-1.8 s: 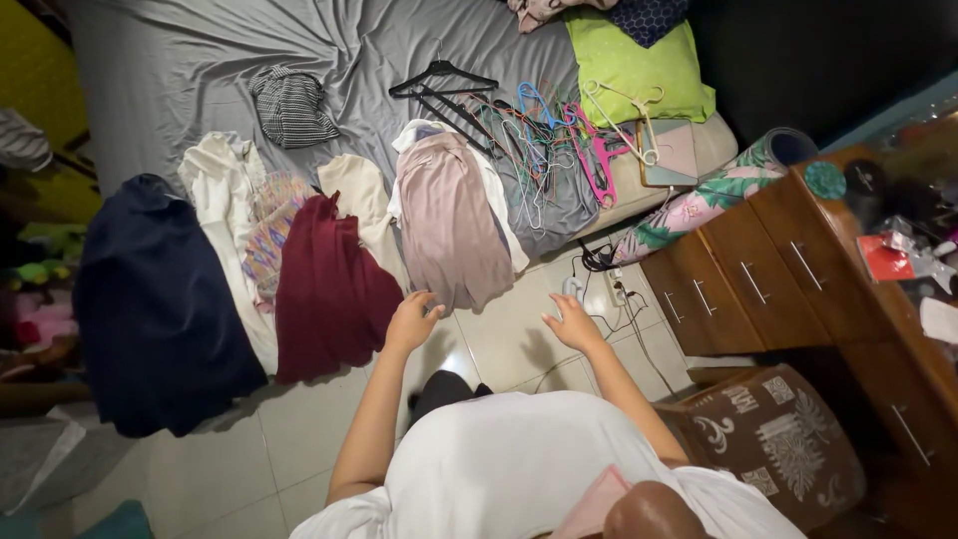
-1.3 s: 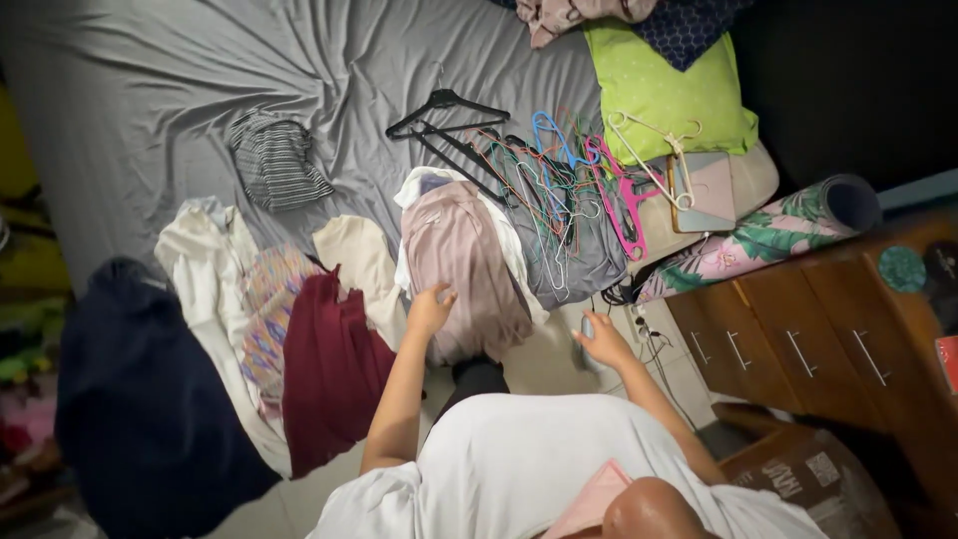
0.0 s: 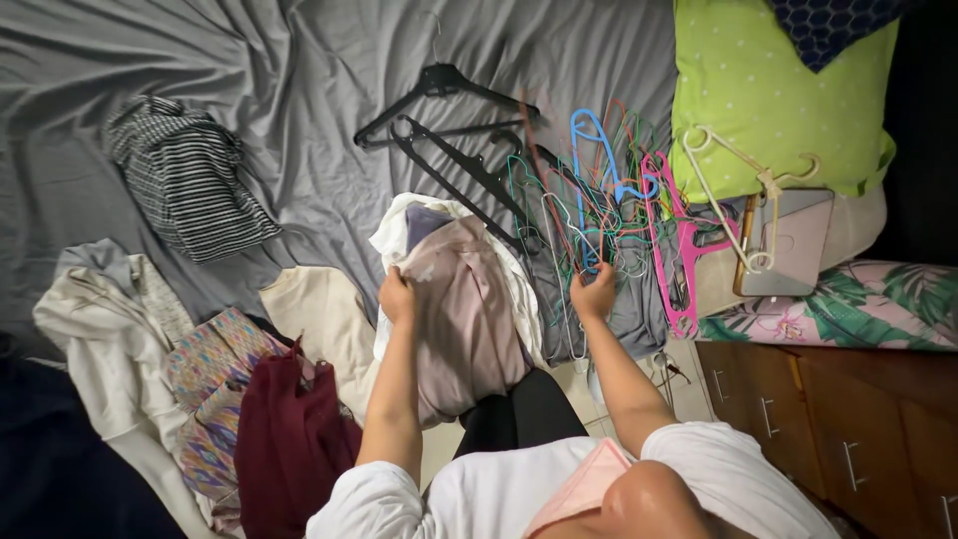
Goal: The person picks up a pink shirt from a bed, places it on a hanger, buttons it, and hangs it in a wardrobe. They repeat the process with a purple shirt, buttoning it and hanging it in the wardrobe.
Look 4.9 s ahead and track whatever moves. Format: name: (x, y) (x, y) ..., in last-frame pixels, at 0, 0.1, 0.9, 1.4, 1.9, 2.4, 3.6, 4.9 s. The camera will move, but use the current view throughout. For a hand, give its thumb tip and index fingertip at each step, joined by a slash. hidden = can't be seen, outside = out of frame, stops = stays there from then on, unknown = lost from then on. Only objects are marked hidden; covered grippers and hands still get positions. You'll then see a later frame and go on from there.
pink button-up shirt: (464, 317) (467, 316) (510, 406) outside outside outside outside outside
orange wire hanger: (560, 195) (576, 182) (856, 459) outside outside outside outside outside
left hand: (406, 270)/(398, 264) (419, 279)/(403, 279) (552, 391)/(542, 378) outside outside outside outside outside
right hand: (579, 268)/(599, 260) (584, 264)/(601, 258) (591, 396)/(595, 397) outside outside outside outside outside

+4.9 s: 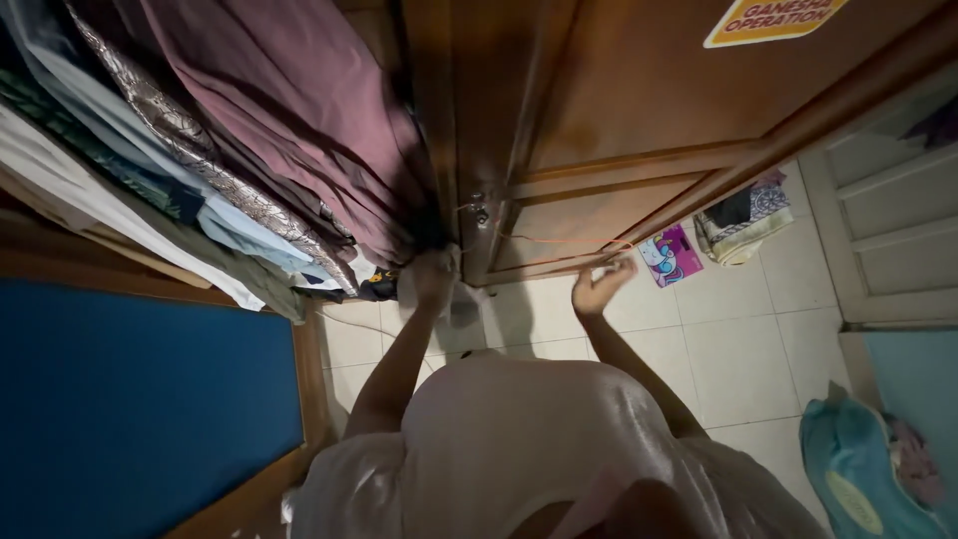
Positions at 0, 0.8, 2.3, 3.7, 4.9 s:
pink button-up shirt: (430, 284) (468, 294) (509, 286) (490, 310) (461, 306)
orange wire hanger: (576, 247) (497, 254) (496, 250) stops
left hand: (454, 255)/(447, 260) (438, 276)/(440, 267) (452, 257)/(436, 246) (471, 362)/(473, 365) (480, 386)/(484, 370)
right hand: (587, 268)/(610, 253) (493, 285)/(501, 278) (522, 317)/(533, 297) (512, 376)/(517, 365) (478, 381)/(481, 371)

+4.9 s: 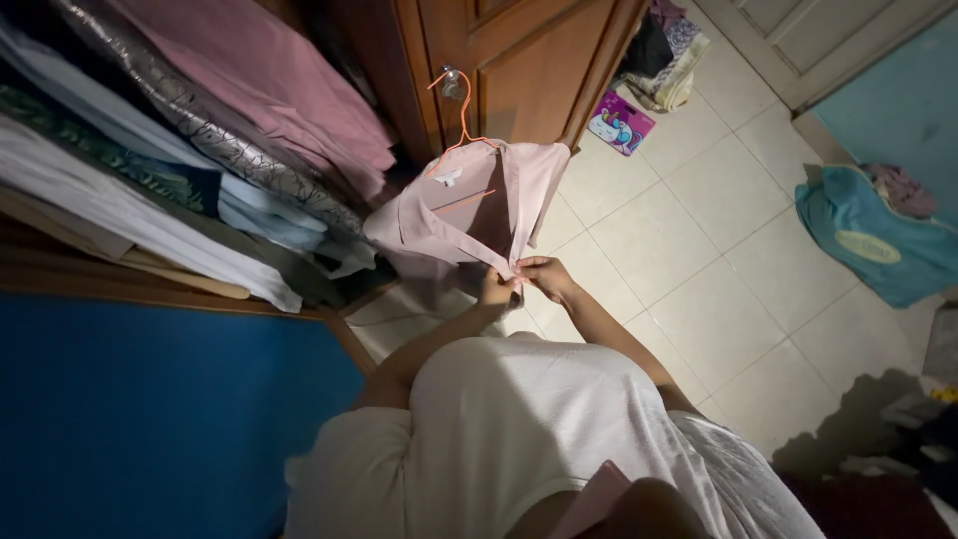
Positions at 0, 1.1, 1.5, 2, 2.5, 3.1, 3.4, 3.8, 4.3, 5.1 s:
pink button-up shirt: (472, 214) (481, 213) (481, 207) (484, 203) (490, 205) (486, 205) (486, 206) (479, 212) (468, 223) (490, 234)
left hand: (522, 272)/(517, 257) (525, 261)/(528, 262) (527, 262)/(529, 255) (535, 263)/(534, 253) (540, 265)/(541, 252) (534, 261)/(530, 246) (540, 284)/(529, 260) (508, 278)/(512, 267) (481, 289)/(482, 278) (531, 337)/(527, 337)
right hand: (518, 269)/(516, 262) (536, 261)/(530, 261) (536, 261)/(527, 260) (544, 257)/(534, 255) (549, 253)/(545, 262) (551, 250)/(543, 262) (539, 260)/(531, 270) (519, 292)/(512, 279) (516, 307)/(522, 301) (553, 331)/(559, 329)

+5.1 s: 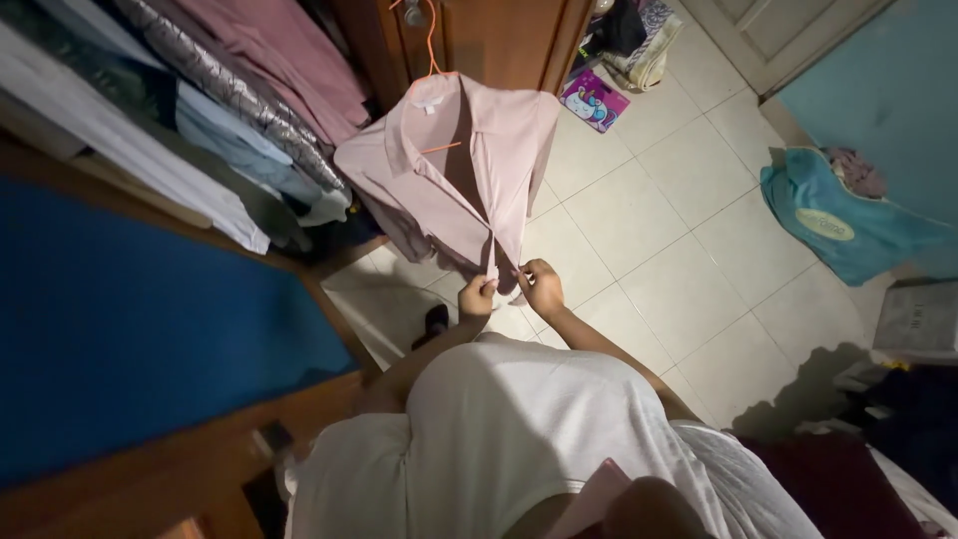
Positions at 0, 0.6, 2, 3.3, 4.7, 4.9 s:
left hand: (494, 280)/(491, 281) (517, 281)/(513, 284) (497, 292)/(493, 287) (524, 288)/(519, 287) (528, 283)/(529, 273) (528, 276)/(534, 265)
right hand: (516, 273)/(522, 272) (518, 269)/(520, 270) (483, 261)/(494, 240) (538, 279)/(533, 270) (531, 265)/(524, 266) (538, 259)/(529, 259)

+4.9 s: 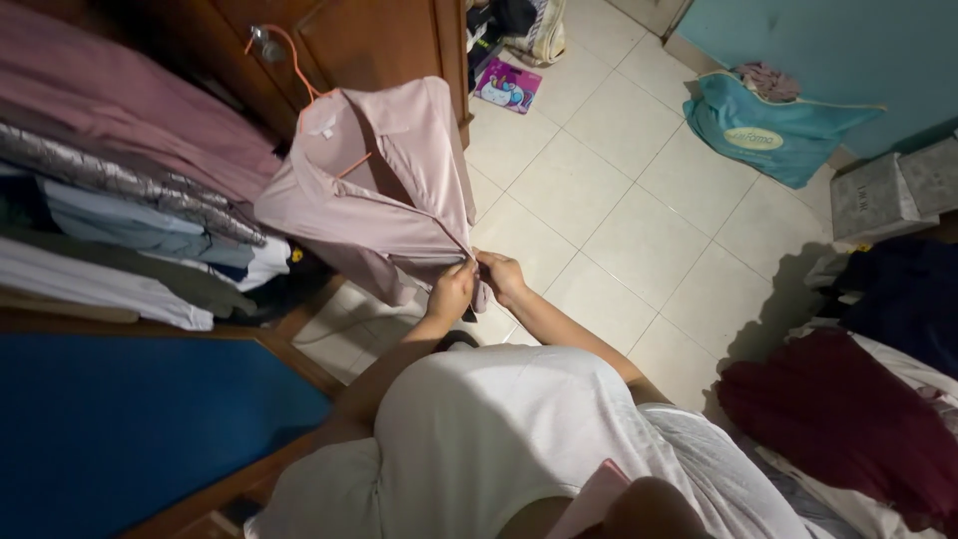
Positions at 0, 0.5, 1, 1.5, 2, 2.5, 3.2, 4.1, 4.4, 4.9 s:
pink button-up shirt: (377, 192) (380, 177) (363, 188) (360, 188) (368, 181) (370, 187) (368, 204) (369, 215) (375, 211) (379, 205)
left hand: (470, 271)/(473, 259) (457, 247)/(472, 236) (450, 243)/(452, 232) (448, 241)/(446, 229) (455, 247)/(455, 239) (472, 284)/(448, 264) (459, 303)/(448, 301) (452, 324)/(454, 328) (460, 330)/(462, 333) (472, 326)/(467, 324)
right hand: (479, 252)/(471, 254) (483, 240)/(474, 240) (470, 239)/(460, 242) (461, 236)/(454, 241) (465, 239)/(458, 248) (460, 256)/(456, 263) (445, 304)/(435, 299) (455, 325)/(453, 321) (463, 331)/(464, 330) (479, 310)/(482, 308)

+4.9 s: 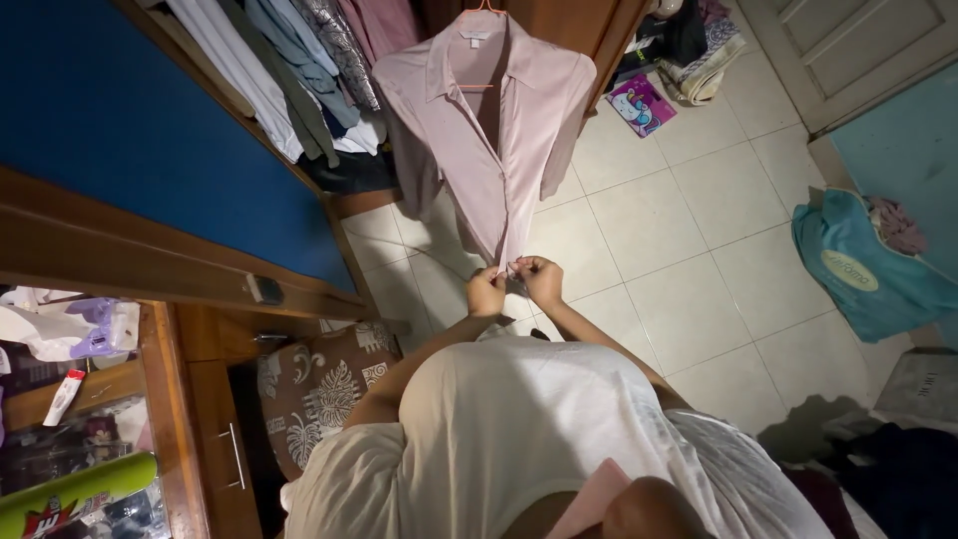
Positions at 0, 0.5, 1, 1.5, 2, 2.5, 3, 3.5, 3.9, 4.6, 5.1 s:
pink button-up shirt: (485, 127) (488, 127) (489, 125) (488, 129) (491, 126) (492, 127) (493, 131) (493, 133) (495, 133) (501, 135) (502, 141)
left hand: (504, 273)/(500, 270) (514, 273)/(510, 269) (517, 271)/(513, 266) (527, 268)/(526, 255) (527, 255)/(529, 258) (529, 254)/(527, 246) (534, 257)/(535, 243) (534, 255)/(532, 246) (539, 268)/(522, 249) (535, 272)/(532, 259) (527, 295)/(528, 275)
right hand: (517, 263)/(520, 264) (519, 259)/(515, 265) (520, 256)/(516, 265) (530, 252)/(523, 256) (534, 251)/(526, 251) (536, 251)/(528, 251) (540, 250)/(534, 253) (540, 257)/(535, 255) (534, 258)/(533, 253) (528, 270)/(519, 258) (522, 287)/(514, 290)

